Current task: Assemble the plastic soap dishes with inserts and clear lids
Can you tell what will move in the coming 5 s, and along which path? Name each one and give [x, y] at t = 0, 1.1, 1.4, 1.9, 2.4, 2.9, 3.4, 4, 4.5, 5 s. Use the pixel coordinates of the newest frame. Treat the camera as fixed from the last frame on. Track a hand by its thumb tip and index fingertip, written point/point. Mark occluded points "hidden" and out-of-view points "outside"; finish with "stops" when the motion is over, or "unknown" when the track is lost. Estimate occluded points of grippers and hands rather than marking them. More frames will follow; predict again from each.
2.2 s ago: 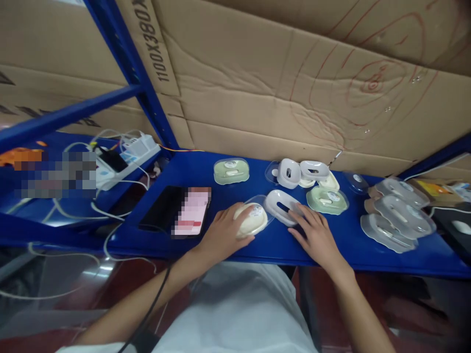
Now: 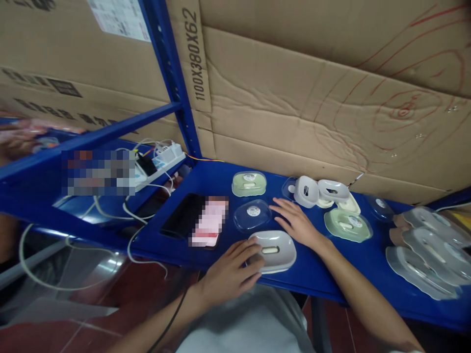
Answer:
cream soap dish base: [271, 253] [267, 248] [265, 254] [268, 255] [266, 245] [266, 244] [265, 239] [261, 200] stops
gray slotted soap dish insert: [271, 250] [267, 244] [265, 250] [268, 253] [266, 243] [266, 242] [265, 237] [261, 198] stops
clear lid with round sticker: [252, 215] [252, 215] [252, 215] [266, 211] [267, 240] [266, 238] [266, 234] [262, 194] stops
clear lid with round sticker: [289, 189] [289, 189] [289, 189] [289, 189] [289, 189] [289, 189] [289, 189] [291, 187] [289, 237] [272, 250]
left hand: [258, 271]/[264, 265] [254, 265]/[263, 260] [255, 271]/[263, 266] [253, 273]/[262, 269] [252, 259]/[256, 238] [252, 258]/[254, 238] [253, 257]/[256, 235] [253, 260]/[260, 248] [258, 264]/[271, 246] [253, 259]/[264, 247]
right hand: [275, 218]/[266, 207] [273, 269]/[263, 256] [278, 264]/[264, 249] [275, 225]/[268, 207] [284, 263]/[269, 247] [278, 258]/[262, 248] [278, 254]/[268, 236] [279, 203]/[284, 184] [302, 265]/[288, 263] [305, 213]/[300, 204]

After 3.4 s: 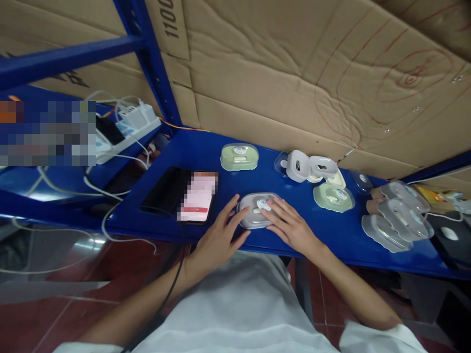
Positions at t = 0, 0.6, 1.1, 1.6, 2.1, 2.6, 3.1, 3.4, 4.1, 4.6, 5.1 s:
cream soap dish base: [258, 213] [253, 174] stops
gray slotted soap dish insert: [258, 211] [253, 171] stops
clear lid with round sticker: [259, 208] [254, 168] stops
clear lid with round sticker: [282, 164] [285, 162] [284, 211] [272, 222] [263, 218] [253, 201] [255, 198] [255, 198] [255, 198] [250, 197] [288, 201]
gray slotted soap dish insert: [298, 166] [298, 166] [298, 166] [299, 172] [299, 177] [299, 177] [299, 177] [295, 187] [286, 225] [276, 231] [275, 223]
cream soap dish base: [315, 178] [315, 178] [315, 178] [315, 178] [308, 163] [295, 185] [281, 230] [283, 239] [280, 231] [272, 236] [269, 227]
left hand: [245, 230]/[249, 209] [246, 233]/[253, 221] [251, 236]/[264, 219] [247, 231]/[258, 220] [237, 219]/[255, 217] [235, 221]/[253, 212] [255, 245]/[264, 244] [255, 252]/[262, 251] [257, 246]/[266, 238] [254, 251]/[257, 243] [251, 241]/[255, 237]
right hand: [270, 226]/[261, 209] [271, 178]/[277, 159] [292, 235]/[280, 233] [296, 188]/[292, 179] [305, 173]/[307, 172] [298, 201]/[292, 195] [289, 230]/[280, 216] [295, 208]/[291, 196] [291, 257]/[284, 243] [268, 210]/[262, 206] [308, 201]/[305, 193]

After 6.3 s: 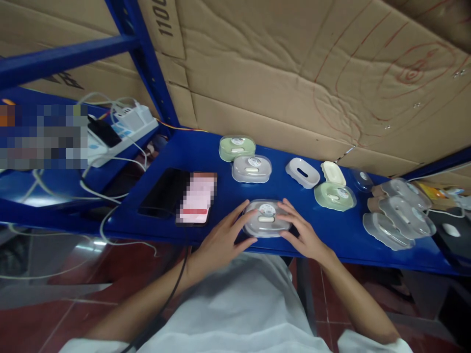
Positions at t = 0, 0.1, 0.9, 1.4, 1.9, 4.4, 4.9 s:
clear lid with round sticker: [266, 215] [265, 218] [262, 216] [261, 216] [261, 215] [270, 152] [270, 152]
gray slotted soap dish insert: [266, 219] [265, 222] [263, 219] [262, 219] [261, 219] [270, 155] [270, 155]
cream soap dish base: [266, 221] [264, 224] [262, 222] [262, 222] [261, 222] [270, 157] [270, 157]
gray slotted soap dish insert: [302, 173] [302, 173] [302, 173] [302, 173] [302, 173] [291, 180] [291, 181]
right hand: [280, 235]/[274, 218] [278, 237]/[272, 220] [277, 236]/[268, 223] [275, 238]/[267, 223] [272, 240]/[263, 226] [283, 188]/[280, 177] [283, 189]/[279, 177]

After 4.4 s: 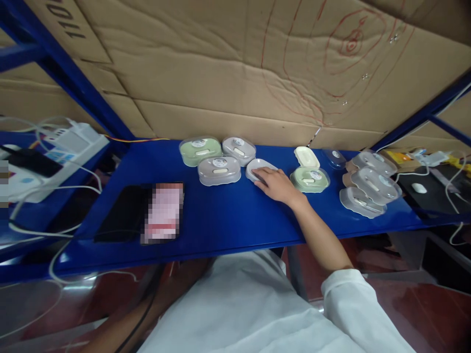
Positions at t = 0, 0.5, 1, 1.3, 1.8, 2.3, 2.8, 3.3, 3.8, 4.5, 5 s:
gray slotted soap dish insert: [261, 173] [262, 174] [249, 190] [230, 205] [232, 206] [234, 205] [237, 212] stops
cream soap dish base: [307, 158] [307, 158] [307, 158] [307, 158] [288, 157] [247, 218] [239, 216] [238, 215] stops
clear lid with round sticker: [336, 158] [336, 158] [336, 158] [336, 158] [336, 158] [336, 158] [336, 158] [330, 155] [295, 161] [257, 183] [261, 183]
right hand: [256, 182]/[251, 172] [256, 183]/[251, 172] [253, 206]/[238, 195] [250, 199]/[241, 190] [289, 159]/[291, 155] [262, 203]/[250, 193] [255, 223]/[246, 206] [318, 153]/[321, 152] [290, 162]/[298, 155] [275, 228]/[266, 224] [263, 196]/[265, 180]

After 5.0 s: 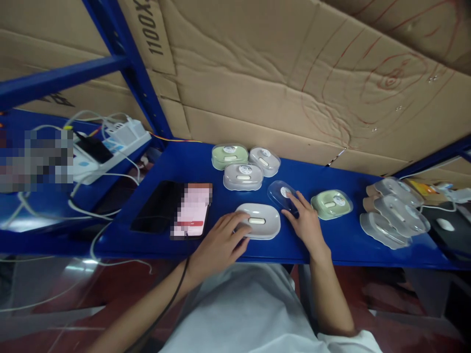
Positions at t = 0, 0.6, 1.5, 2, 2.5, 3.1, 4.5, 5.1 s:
cream soap dish base: [243, 179] [243, 179] [243, 179] [243, 179] [243, 179] [245, 180] [251, 218] [251, 218]
gray slotted soap dish insert: [243, 177] [243, 177] [243, 177] [243, 177] [243, 177] [246, 177] [260, 186] [263, 194]
clear lid with round sticker: [244, 174] [244, 174] [244, 174] [244, 174] [244, 174] [246, 174] [264, 183] [264, 183]
gray slotted soap dish insert: [258, 221] [261, 220] [265, 220] [292, 186] [292, 186] [291, 186] hidden [321, 191]
cream soap dish base: [258, 223] [260, 223] [264, 223] [292, 189] [292, 189] [289, 189] [296, 201] [296, 201]
clear lid with round sticker: [284, 195] [260, 216] [265, 216] [292, 183] [292, 183] [290, 181] hidden hidden
green soap dish with clear lid: [332, 204] [332, 204] [332, 204] [332, 204] [335, 194] [336, 188] stops
left hand: [245, 237]/[253, 232] [247, 234]/[250, 213] [247, 235]/[256, 213] [232, 316]/[257, 296] unknown
right hand: [286, 209]/[289, 193] [273, 237]/[264, 221] [274, 239]/[274, 219] [307, 204]/[312, 182] [325, 209]/[324, 197] [288, 181]/[283, 172] [284, 172]/[280, 159] [290, 158]/[287, 151]

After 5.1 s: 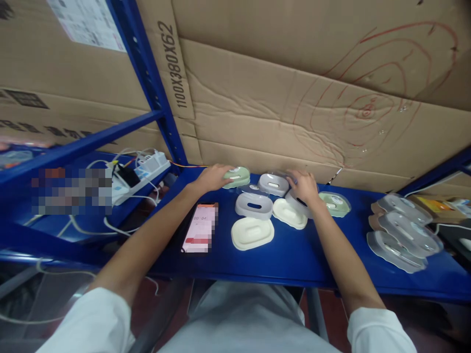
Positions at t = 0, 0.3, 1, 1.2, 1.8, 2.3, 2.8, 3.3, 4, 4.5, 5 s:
gray slotted soap dish insert: [254, 206] [254, 206] [254, 206] [254, 206] [254, 206] [254, 206] [259, 205] [250, 192] [252, 198] stops
clear lid with round sticker: [274, 180] [273, 181] [286, 173] [287, 176] [281, 172] stops
gray slotted soap dish insert: [274, 184] [272, 185] [287, 176] [289, 183] [276, 182] stops
clear lid with round sticker: [235, 173] hidden hidden hidden [224, 173] [217, 173] stops
left hand: [232, 179]/[234, 170] [231, 174]/[234, 171] [241, 191]/[240, 188] [239, 184]/[237, 187] [222, 187]/[228, 182] [235, 197]/[236, 199] [247, 214]/[251, 211] [242, 201]/[245, 197] [240, 205]/[248, 197] unknown
right hand: [288, 177]/[286, 171] [277, 188]/[270, 181] [289, 184]/[285, 177] [301, 188]/[295, 179] [301, 202]/[285, 193] [291, 197]/[285, 198] [310, 193]/[304, 187] [318, 188]/[308, 180] [311, 181]/[305, 176] [273, 239]/[263, 231] [260, 227]/[252, 217]

